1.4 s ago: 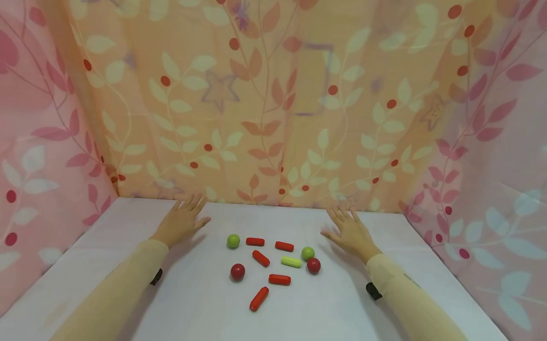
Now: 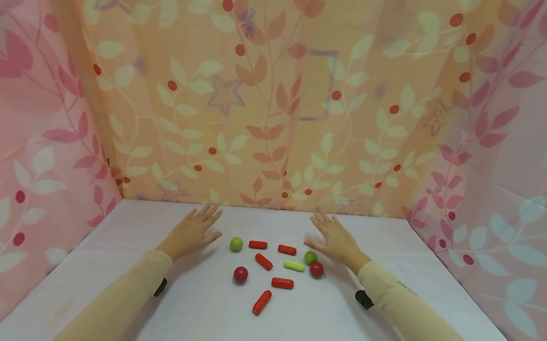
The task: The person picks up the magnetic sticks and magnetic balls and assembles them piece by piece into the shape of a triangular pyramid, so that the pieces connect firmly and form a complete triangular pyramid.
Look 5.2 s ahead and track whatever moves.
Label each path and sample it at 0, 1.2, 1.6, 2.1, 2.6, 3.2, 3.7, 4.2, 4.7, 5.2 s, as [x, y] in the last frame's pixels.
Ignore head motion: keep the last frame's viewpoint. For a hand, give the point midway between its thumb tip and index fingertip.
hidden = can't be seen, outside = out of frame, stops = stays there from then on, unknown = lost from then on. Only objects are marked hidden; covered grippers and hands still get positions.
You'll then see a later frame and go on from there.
left hand: [218, 223] [228, 235] [231, 237] [237, 237] [237, 234] [236, 241] stops
right hand: [308, 231] [293, 243] [290, 244] [289, 242] [290, 243] [289, 249] stops

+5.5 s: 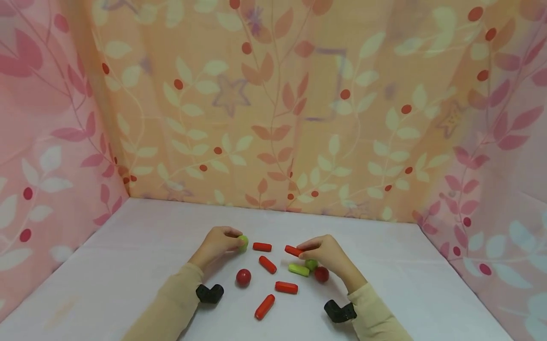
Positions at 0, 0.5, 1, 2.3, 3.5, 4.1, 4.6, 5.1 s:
green magnetic ball: [243, 242] [251, 242] [256, 247] [265, 252] [268, 252] [272, 252] [275, 253] [279, 258]
red magnetic stick: [293, 251] [290, 252] [284, 253] [280, 257] [283, 259] [285, 265] [287, 268] [290, 273]
left hand: [242, 242] [251, 242] [258, 245] [267, 250] [269, 250] [272, 249] [275, 251] [278, 256]
right hand: [297, 254] [294, 256] [287, 256] [284, 259] stops

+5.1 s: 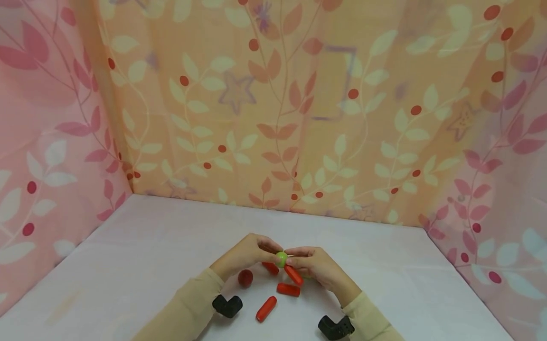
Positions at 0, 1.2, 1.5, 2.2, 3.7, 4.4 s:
green magnetic ball: [282, 260] [287, 254] [290, 251] stops
red magnetic stick: [293, 275] [296, 271] [300, 269] stops
left hand: [282, 257] [261, 235] [260, 238] [259, 247] [250, 246] [256, 252]
right hand: [284, 259] [290, 253] [292, 251] stops

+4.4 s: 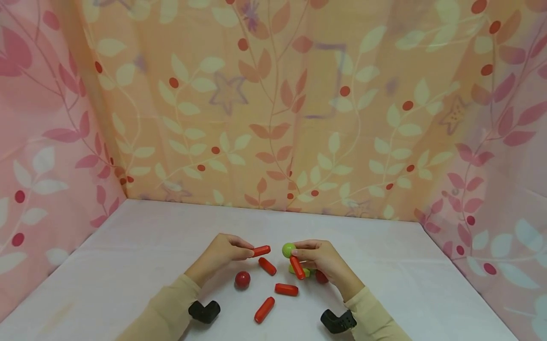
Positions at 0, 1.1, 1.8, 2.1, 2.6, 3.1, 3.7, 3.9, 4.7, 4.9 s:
left hand: [252, 253] [261, 258] [262, 260] [261, 258] [262, 258] [258, 256] [249, 263] [248, 268] [245, 278] [245, 279]

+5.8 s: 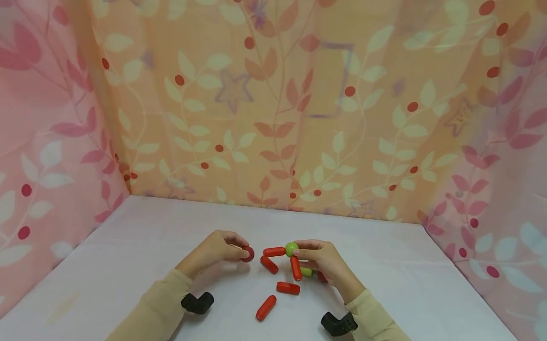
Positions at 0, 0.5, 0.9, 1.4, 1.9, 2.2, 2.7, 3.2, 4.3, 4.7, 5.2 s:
green magnetic ball: [291, 249] [291, 248] [291, 249] [291, 247] [292, 250] [292, 255] [294, 261] [296, 265] [304, 269] [306, 266] [309, 263]
red magnetic stick: [296, 268] [295, 267] [295, 268] [294, 267] [293, 270] [292, 275] [291, 281] [293, 286] [298, 287] [300, 281] [302, 276]
red magnetic stick: [274, 252] [274, 250] [273, 251] [273, 249] [275, 251] [275, 253] [276, 258] [279, 260] [286, 259] [288, 254] [291, 249]
red magnetic ball: [247, 254] [250, 251] [253, 252] [255, 251] [256, 250] [257, 250] [259, 253] [262, 254] [268, 251] [272, 245] [276, 240]
left hand: [247, 253] [251, 249] [252, 249] [255, 250] [255, 247] [255, 247] [257, 251] [260, 252] [258, 249] [260, 254] [265, 259]
right hand: [292, 247] [292, 247] [292, 247] [292, 247] [293, 250] [292, 253] [291, 260] [290, 266] [290, 263] [293, 260] [297, 254]

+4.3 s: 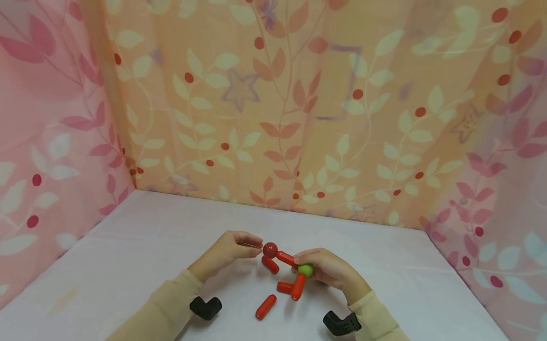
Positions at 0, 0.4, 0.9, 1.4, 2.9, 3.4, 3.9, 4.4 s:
red magnetic stick: [298, 287] [301, 282] [303, 276] [303, 275] [298, 272] [294, 274] stops
red magnetic stick: [287, 259] [290, 254] [293, 249] [294, 248] [293, 247] [290, 248] stops
red magnetic ball: [270, 250] [274, 245] [278, 239] [280, 238] [281, 235] [278, 236] [278, 235] [276, 232]
red magnetic stick: [270, 264] [270, 264] [270, 264] [273, 267] [264, 246] stops
left hand: [260, 248] [261, 253] [267, 258] [267, 266] [256, 250] [257, 250] [262, 253] [262, 252]
right hand: [291, 263] [294, 260] [298, 255] [299, 253] [297, 251] [294, 253] stops

